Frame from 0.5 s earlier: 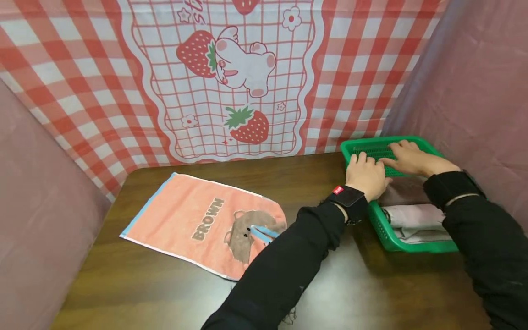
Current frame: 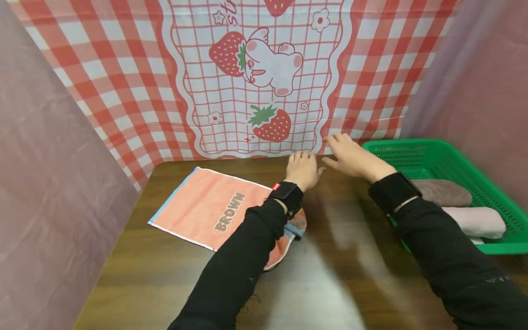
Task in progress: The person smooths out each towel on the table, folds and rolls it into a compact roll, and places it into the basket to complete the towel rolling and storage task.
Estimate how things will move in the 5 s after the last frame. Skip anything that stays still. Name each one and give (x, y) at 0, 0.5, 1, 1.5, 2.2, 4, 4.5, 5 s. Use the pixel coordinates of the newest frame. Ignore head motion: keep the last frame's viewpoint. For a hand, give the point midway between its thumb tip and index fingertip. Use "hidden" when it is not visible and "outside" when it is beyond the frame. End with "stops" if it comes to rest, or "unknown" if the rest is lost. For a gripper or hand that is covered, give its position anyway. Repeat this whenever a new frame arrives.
pink and brown bear-print towel: (224, 214) (235, 219) (234, 229) (234, 226) (233, 218) (260, 229) (266, 234) (260, 236)
left hand: (324, 163) (256, 189) (251, 188) (277, 240) (261, 269) (251, 258) (201, 242) (175, 260)
right hand: (328, 153) (288, 215) (287, 252) (286, 246) (301, 241) unknown

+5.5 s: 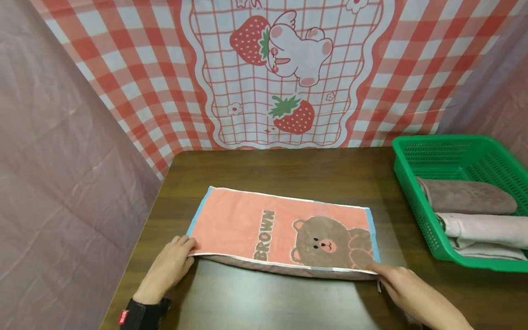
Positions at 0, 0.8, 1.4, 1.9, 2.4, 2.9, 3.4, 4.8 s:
pink and brown bear-print towel: (282, 234) (287, 219) (289, 217) (291, 219) (294, 218) (296, 212) (281, 210) (280, 213)
left hand: (201, 253) (208, 190) (234, 201) (244, 219) (291, 224) (307, 223) (319, 238) (293, 226)
right hand: (374, 273) (385, 213) (350, 223) (371, 223) (377, 216) (338, 182) (281, 173) (320, 220)

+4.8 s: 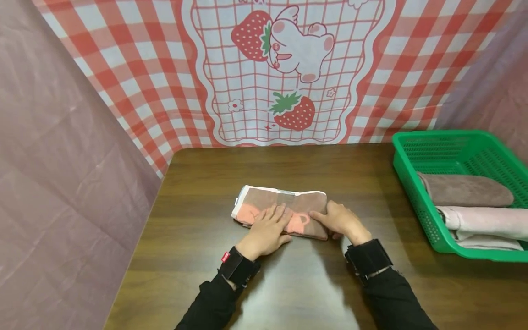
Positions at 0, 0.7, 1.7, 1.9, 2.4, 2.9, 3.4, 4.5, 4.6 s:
pink and brown bear-print towel: (282, 210) (285, 204) (285, 207) (285, 204) (274, 204) (275, 204) (274, 201) (272, 209) (277, 209)
left hand: (295, 222) (312, 223) (308, 219) (307, 217) (283, 218) (280, 210) (281, 216) (278, 210) (281, 210)
right hand: (322, 216) (317, 194) (318, 208) (313, 200) (283, 206) (296, 202) (284, 200) (276, 213) (283, 212)

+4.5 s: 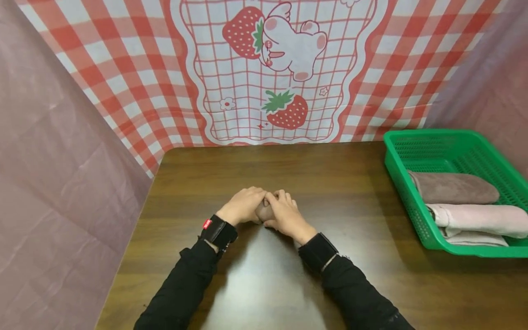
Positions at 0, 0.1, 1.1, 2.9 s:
pink and brown bear-print towel: (265, 209) (270, 209) (391, 199) (470, 222)
left hand: (272, 209) (275, 210) (391, 198) unknown
right hand: (269, 213) (277, 212) (395, 202) unknown

